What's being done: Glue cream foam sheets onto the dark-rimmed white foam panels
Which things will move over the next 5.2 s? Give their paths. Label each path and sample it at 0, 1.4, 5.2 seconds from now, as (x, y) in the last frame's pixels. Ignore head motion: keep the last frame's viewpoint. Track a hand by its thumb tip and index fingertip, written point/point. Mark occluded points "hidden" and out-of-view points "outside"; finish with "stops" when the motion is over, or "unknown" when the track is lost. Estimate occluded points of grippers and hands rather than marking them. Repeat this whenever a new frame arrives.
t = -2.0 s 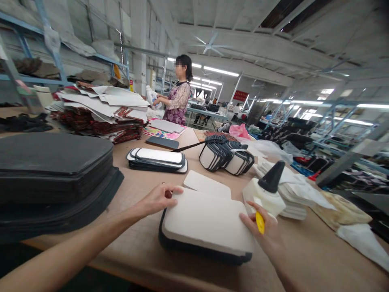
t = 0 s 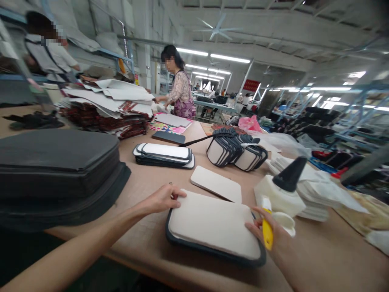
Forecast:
cream foam sheet: (213, 225) (212, 221) (186, 198)
left hand: (178, 205)/(186, 198) (179, 205)/(189, 213) (177, 197)/(180, 188)

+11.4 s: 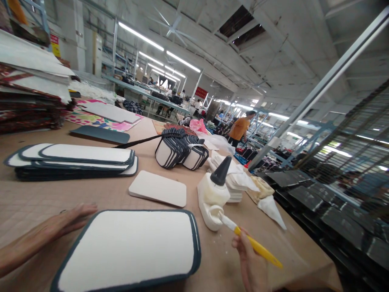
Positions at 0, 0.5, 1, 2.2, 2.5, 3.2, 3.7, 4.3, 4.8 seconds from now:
yellow-handled glue brush: (250, 241) (252, 245) (188, 175) (168, 174) (169, 183) (187, 170) (201, 174) (205, 226) (205, 231)
cream foam sheet: (158, 189) (158, 189) (160, 193) (159, 192) (159, 193) (159, 192) (162, 165) (150, 244) (154, 246)
right hand: (241, 237)/(240, 233) (248, 237)/(246, 251) (180, 170)/(179, 171) (163, 174)/(163, 178) (167, 185)/(167, 188) (182, 171)/(179, 171) (190, 175)/(192, 164) (190, 230)/(195, 212) (187, 236)/(196, 216)

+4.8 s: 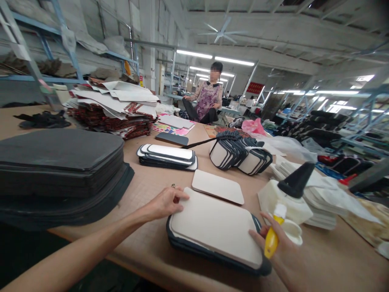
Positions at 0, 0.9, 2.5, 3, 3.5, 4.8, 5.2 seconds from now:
yellow-handled glue brush: (274, 233) (264, 222) hidden hidden (301, 218) (252, 199) (219, 189)
cream foam sheet: (217, 228) (209, 221) (185, 198) (185, 198) (185, 198) hidden hidden
dark-rimmed white foam panel: (170, 152) (170, 152) (168, 157) (168, 162) (187, 145) (218, 226) (213, 218)
left hand: (181, 209)/(191, 203) (182, 207)/(192, 198) (173, 166)/(172, 157) (167, 162)/(166, 152) (188, 132)/(192, 129) (180, 252)/(191, 228) (181, 249)/(192, 228)
right hand: (252, 230)/(260, 215) (250, 236)/(246, 210) unknown

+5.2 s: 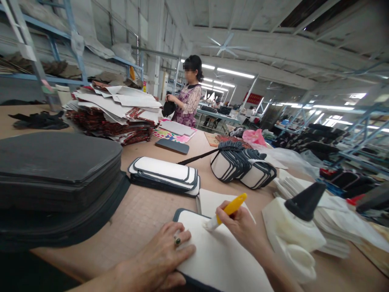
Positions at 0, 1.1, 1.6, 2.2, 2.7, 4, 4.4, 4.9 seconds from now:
yellow-handled glue brush: (226, 212) (230, 184) (231, 187) (229, 200) (243, 186) (272, 236) (282, 251) (241, 208)
left hand: (181, 286)/(194, 258) (217, 215)/(211, 219) (220, 215)/(214, 220) (200, 204)/(206, 211) (205, 213)/(205, 208) (172, 252)/(182, 265) (180, 236)/(192, 251) (208, 218)/(214, 203)
right hand: (217, 209)/(221, 218) (223, 182)/(225, 186) (226, 185)/(229, 189) (225, 200)/(227, 204) (236, 187)/(237, 189) (246, 228)/(250, 238) (259, 241)/(266, 248) (244, 227)/(232, 202)

